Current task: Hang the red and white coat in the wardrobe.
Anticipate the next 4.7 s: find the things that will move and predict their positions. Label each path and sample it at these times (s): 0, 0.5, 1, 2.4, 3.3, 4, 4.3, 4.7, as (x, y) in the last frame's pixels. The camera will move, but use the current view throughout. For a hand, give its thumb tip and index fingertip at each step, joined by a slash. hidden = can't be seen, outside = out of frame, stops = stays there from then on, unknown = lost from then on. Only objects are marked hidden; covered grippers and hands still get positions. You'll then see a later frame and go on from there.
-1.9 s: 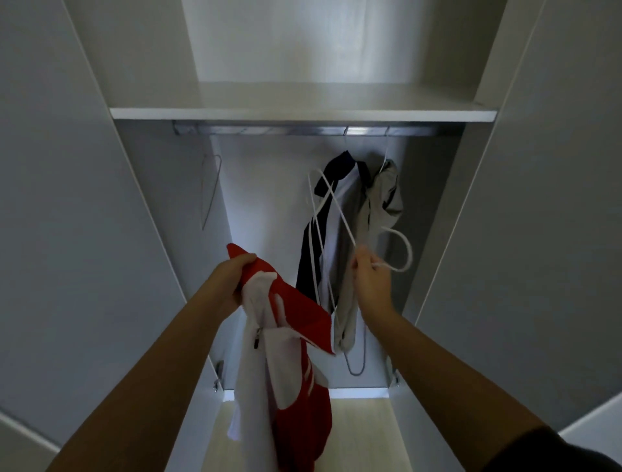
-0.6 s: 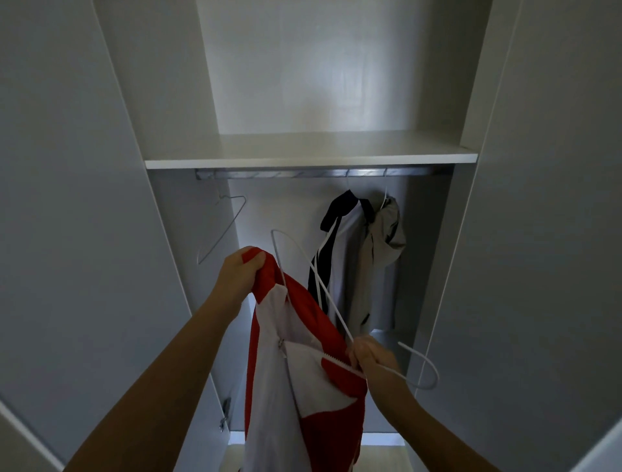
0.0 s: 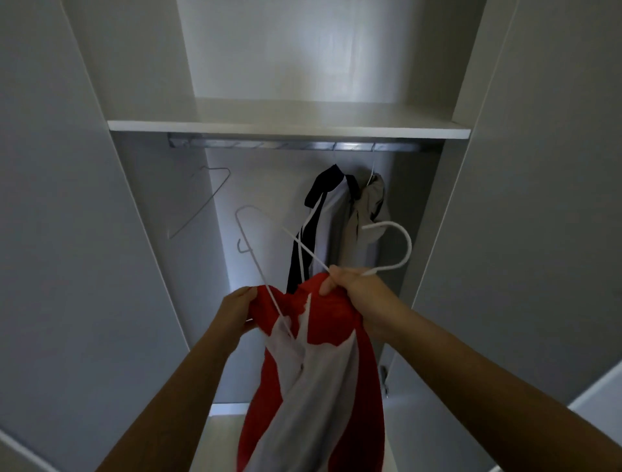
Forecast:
red and white jacket: (316, 375) (369, 352) (374, 355) (360, 359) (347, 352) (305, 303) (286, 268) (274, 252)
white wire hanger: (316, 261) (349, 225) (367, 216) (379, 261) (372, 272) (353, 214) (322, 187) (307, 189)
left hand: (257, 291)/(265, 293) (328, 335)/(335, 331) (369, 331)/(369, 334) (271, 275)/(278, 273) (324, 353)/(330, 338) (283, 204)/(261, 227) (254, 187)/(242, 206) (243, 190)/(234, 203)
right hand: (326, 269)/(322, 292) (365, 230)/(357, 254) (387, 219)/(377, 244) (397, 263)/(408, 296) (347, 274)/(359, 298) (379, 248)/(374, 224) (376, 219)/(371, 225) (344, 202)/(349, 210)

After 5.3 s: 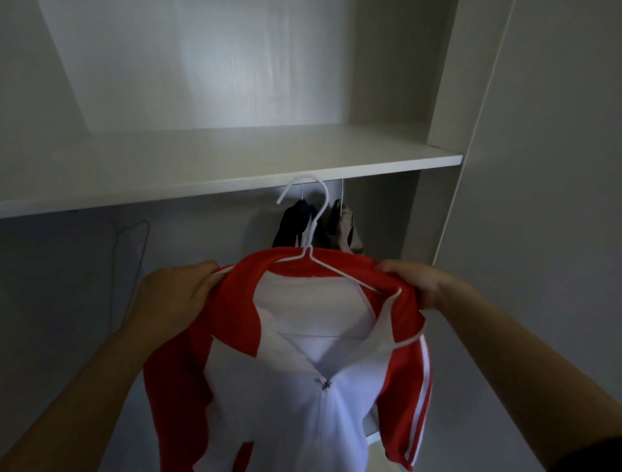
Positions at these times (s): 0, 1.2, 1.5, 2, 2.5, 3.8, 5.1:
red and white jacket: (296, 370) (263, 310) (261, 291) (254, 284) (258, 291) (259, 292) (251, 299)
white wire hanger: (308, 253) (253, 249) (247, 222) (240, 221) stops
left hand: (221, 272)/(211, 287) (220, 258)/(222, 260) (214, 237)/(213, 226) (216, 243)/(207, 228) (255, 303)/(253, 305) (231, 322)/(222, 321) (230, 326)/(228, 329)
right hand: (372, 271)/(366, 283) (265, 260)/(272, 272) (248, 231)/(252, 239) (246, 232)/(252, 245) (248, 232)/(255, 242) (246, 322)/(235, 318) (235, 248)/(238, 238)

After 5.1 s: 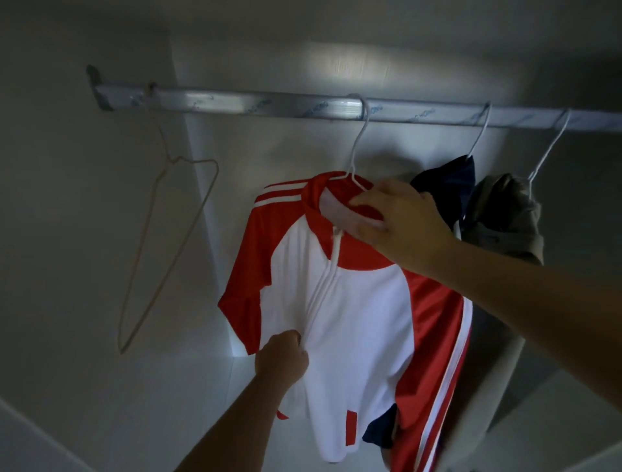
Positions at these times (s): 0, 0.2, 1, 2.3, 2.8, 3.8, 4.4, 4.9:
red and white jacket: (350, 311) (360, 306) (363, 288) (388, 301) (348, 285) (348, 274) (400, 287) (421, 310)
white wire hanger: (351, 173) (351, 173) (358, 141) (356, 169) (349, 165) (354, 167) hidden hidden
left hand: (305, 339)/(300, 340) (304, 250)/(299, 248) (363, 215)/(364, 223) (390, 225)/(389, 233) (263, 210)/(248, 207) (244, 217)/(243, 222) (346, 164)/(342, 167) (363, 171)/(362, 193)
right hand: (350, 220)/(352, 204) (400, 226)/(406, 230) (407, 249)/(410, 265) (424, 252)/(418, 248) (406, 227)/(391, 218) (400, 231)/(398, 222) (415, 231)/(409, 225) (430, 275)/(417, 258)

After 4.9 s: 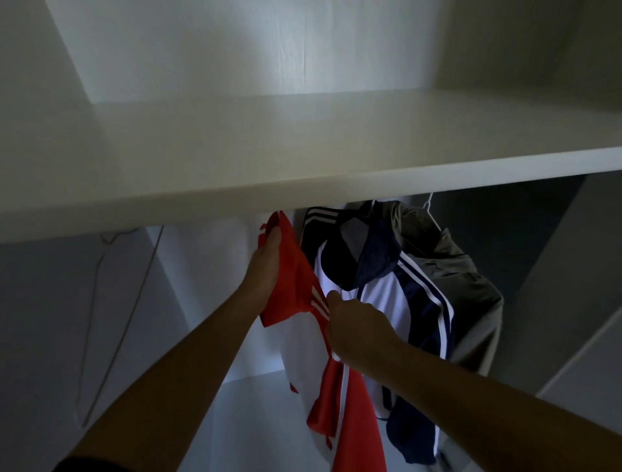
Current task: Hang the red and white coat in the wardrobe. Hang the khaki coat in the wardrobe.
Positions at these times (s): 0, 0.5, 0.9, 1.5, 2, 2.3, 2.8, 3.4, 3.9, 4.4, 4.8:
red and white jacket: (316, 355) (325, 358) (321, 362) outside hidden hidden hidden hidden hidden hidden hidden
navy and white jacket: (389, 302) (384, 335) (378, 336) outside hidden hidden hidden hidden hidden hidden hidden
left hand: (278, 231)/(286, 243) (308, 255)/(314, 252) (313, 260)/(291, 239) unknown
right hand: (338, 314)/(331, 298) (405, 295)/(416, 260) (393, 309)/(395, 303) unknown

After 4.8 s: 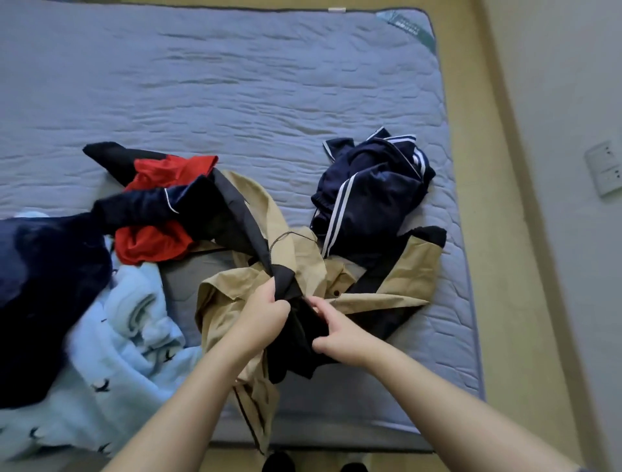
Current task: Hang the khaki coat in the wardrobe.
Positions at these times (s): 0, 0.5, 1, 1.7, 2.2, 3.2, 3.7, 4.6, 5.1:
khaki and black coat: (292, 292) (271, 444) outside hidden hidden outside hidden (315, 361) (239, 349)
left hand: (282, 308)/(299, 294) outside/(307, 447) unknown
right hand: (314, 343)/(299, 297) outside/(289, 424) unknown

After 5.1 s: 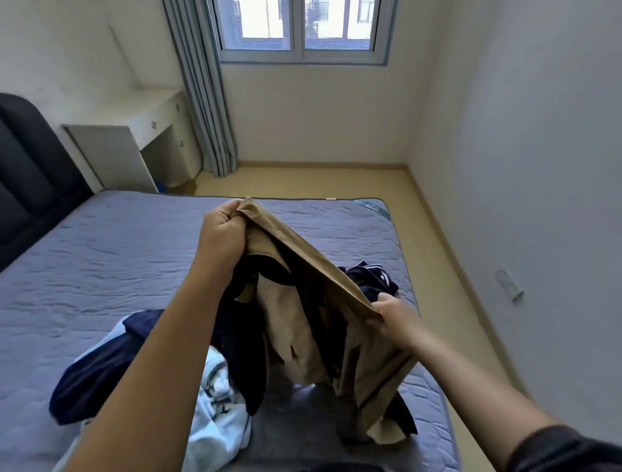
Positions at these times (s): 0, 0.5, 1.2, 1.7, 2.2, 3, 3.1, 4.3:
khaki and black coat: (306, 321) (303, 338) (315, 250) (320, 253) (322, 290) (326, 324) (326, 324) (329, 347)
left hand: (244, 209)/(263, 213) (185, 223)/(202, 225) (170, 103)/(174, 115) (203, 51)/(225, 60) (279, 188)/(279, 191) (307, 422)/(310, 424) (314, 420)/(317, 421) (324, 400)/(325, 399)
right hand: (365, 319)/(371, 320) (411, 245)/(403, 249) (443, 94)/(425, 78) (465, 51)/(442, 39) (354, 194)/(363, 183) (347, 419)/(349, 413) (354, 420)/(356, 415) (353, 422)/(360, 421)

